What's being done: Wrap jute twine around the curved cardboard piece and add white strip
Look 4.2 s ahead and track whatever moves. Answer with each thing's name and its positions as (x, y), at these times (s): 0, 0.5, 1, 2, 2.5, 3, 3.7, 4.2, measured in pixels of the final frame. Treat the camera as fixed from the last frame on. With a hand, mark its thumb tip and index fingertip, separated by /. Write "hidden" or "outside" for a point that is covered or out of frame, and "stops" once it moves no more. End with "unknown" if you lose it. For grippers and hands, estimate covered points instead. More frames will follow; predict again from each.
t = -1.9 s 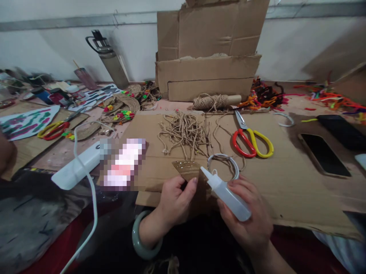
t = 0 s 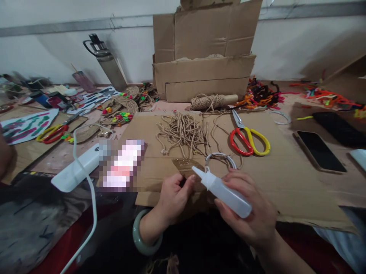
translucent white glue bottle: (226, 195) (221, 194) (219, 191) (233, 191) (241, 180) (228, 179) (211, 180) (225, 183)
right hand: (219, 199)/(222, 186) (210, 195)/(214, 185) (212, 194)/(216, 184) (226, 194)/(228, 183) (227, 185)/(231, 171) (222, 186)/(226, 170) (203, 186)/(206, 173) (215, 186)/(217, 174)

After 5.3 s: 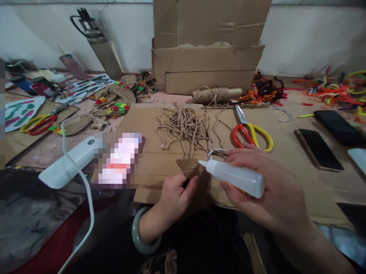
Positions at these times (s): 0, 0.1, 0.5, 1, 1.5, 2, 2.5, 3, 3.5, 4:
translucent white glue bottle: (235, 177) (238, 177) (235, 183) (247, 186) (245, 187) (249, 187) (239, 186) (235, 181) (238, 191) (220, 189)
curved cardboard piece: (196, 174) (196, 174) (197, 175) (197, 173) (196, 172) (194, 170) (195, 170) (195, 171) (193, 170) (187, 165)
left hand: (196, 177)/(191, 193) (196, 177)/(191, 193) (197, 177)/(192, 191) (196, 176)/(187, 194) (194, 174)/(185, 191) (191, 172)/(184, 188) (191, 173)/(185, 187) (191, 174)/(184, 189) (189, 172)/(184, 187) (179, 165)/(180, 179)
right hand: (225, 178)/(228, 167) (227, 179)/(230, 169) (225, 185)/(228, 173) (236, 185)/(239, 176) (235, 188)/(236, 177) (234, 188)/(237, 178) (231, 189)/(232, 178) (228, 186)/(230, 175) (231, 194)/(231, 183) (220, 199)/(224, 182)

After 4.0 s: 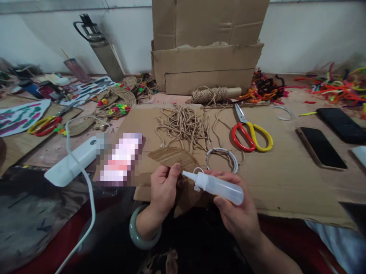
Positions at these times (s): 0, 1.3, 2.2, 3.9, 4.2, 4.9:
translucent white glue bottle: (217, 187) (230, 183) (227, 175) (207, 177) (204, 173) (231, 175)
left hand: (178, 164)/(179, 177) (190, 172)/(180, 191) (191, 173)/(179, 192) (197, 179)/(193, 191) unknown
right hand: (217, 197)/(221, 180) (219, 182)/(222, 171) (219, 180)/(223, 168) (197, 183)/(199, 169) (196, 179)/(197, 166) (220, 177)/(224, 165)

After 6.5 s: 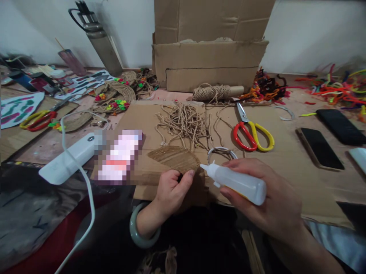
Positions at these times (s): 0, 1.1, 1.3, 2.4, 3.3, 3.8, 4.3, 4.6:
translucent white glue bottle: (237, 182) (239, 185) (237, 194) (243, 175) (237, 142) (236, 143) (242, 147) (239, 150)
curved cardboard piece: (188, 164) (189, 163) (187, 162) (180, 153) (190, 137) (188, 136) stops
left hand: (192, 171)/(180, 189) (192, 170)/(179, 189) (190, 169)/(178, 189) (192, 158)/(195, 165) (205, 141)/(202, 148) (202, 141)/(199, 148) (198, 141)/(196, 149) (197, 141)/(196, 150)
right hand: (223, 188)/(231, 171) (223, 188)/(230, 177) (224, 196)/(227, 186) (229, 182)/(237, 167) (227, 147)/(231, 137) (228, 151)/(232, 139) (230, 154)/(234, 143) (228, 157)/(231, 147)

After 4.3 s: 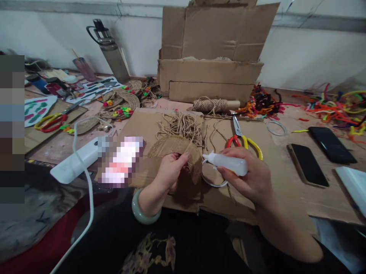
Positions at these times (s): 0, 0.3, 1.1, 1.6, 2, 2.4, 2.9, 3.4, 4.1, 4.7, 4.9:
translucent white glue bottle: (227, 163) (224, 165) (222, 172) (225, 168) (226, 166) (226, 167) (226, 165) (227, 166) (223, 178) (222, 179) (224, 175)
left hand: (191, 153)/(190, 160) (191, 153)/(190, 160) (190, 149)/(188, 160) (192, 151)/(192, 161) (192, 153)/(192, 162) (191, 154)/(191, 164) (191, 153)/(189, 164) (190, 151)/(189, 162) (185, 147)/(183, 155) stops
right hand: (217, 168)/(221, 159) (215, 170)/(218, 162) (214, 176)/(218, 167) (217, 173)/(221, 163) (218, 171)/(222, 162) (218, 172)/(222, 163) (218, 172)/(222, 162) (218, 174)/(222, 162) (215, 183)/(218, 172) (215, 185)/(216, 174) (217, 181)/(220, 170)

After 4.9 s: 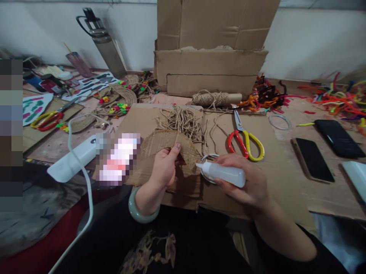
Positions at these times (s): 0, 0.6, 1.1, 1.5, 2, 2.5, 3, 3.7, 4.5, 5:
translucent white glue bottle: (224, 173) (221, 173) (220, 177) (222, 174) (221, 174) (222, 177) (221, 179) (247, 158) (268, 127) (224, 96)
curved cardboard piece: (174, 140) (174, 141) (173, 139) (174, 141) (174, 142) (174, 142) (173, 141) (174, 142) (182, 164) (181, 167)
left hand: (183, 144)/(180, 153) (183, 144)/(180, 153) (183, 143)/(179, 152) (184, 144)/(181, 153) (184, 145)/(182, 155) (185, 145)/(181, 155) (183, 144)/(179, 154) (186, 146)/(184, 153) (183, 176)/(174, 189) (178, 176)/(173, 188)
right hand: (215, 179)/(219, 167) (215, 179)/(217, 168) (213, 183)/(214, 173) (215, 180)/(217, 169) (215, 180)/(217, 171) (214, 182)/(216, 174) (214, 184)/(215, 175) (247, 163)/(244, 151) (248, 138)/(254, 128) (213, 105)/(215, 98)

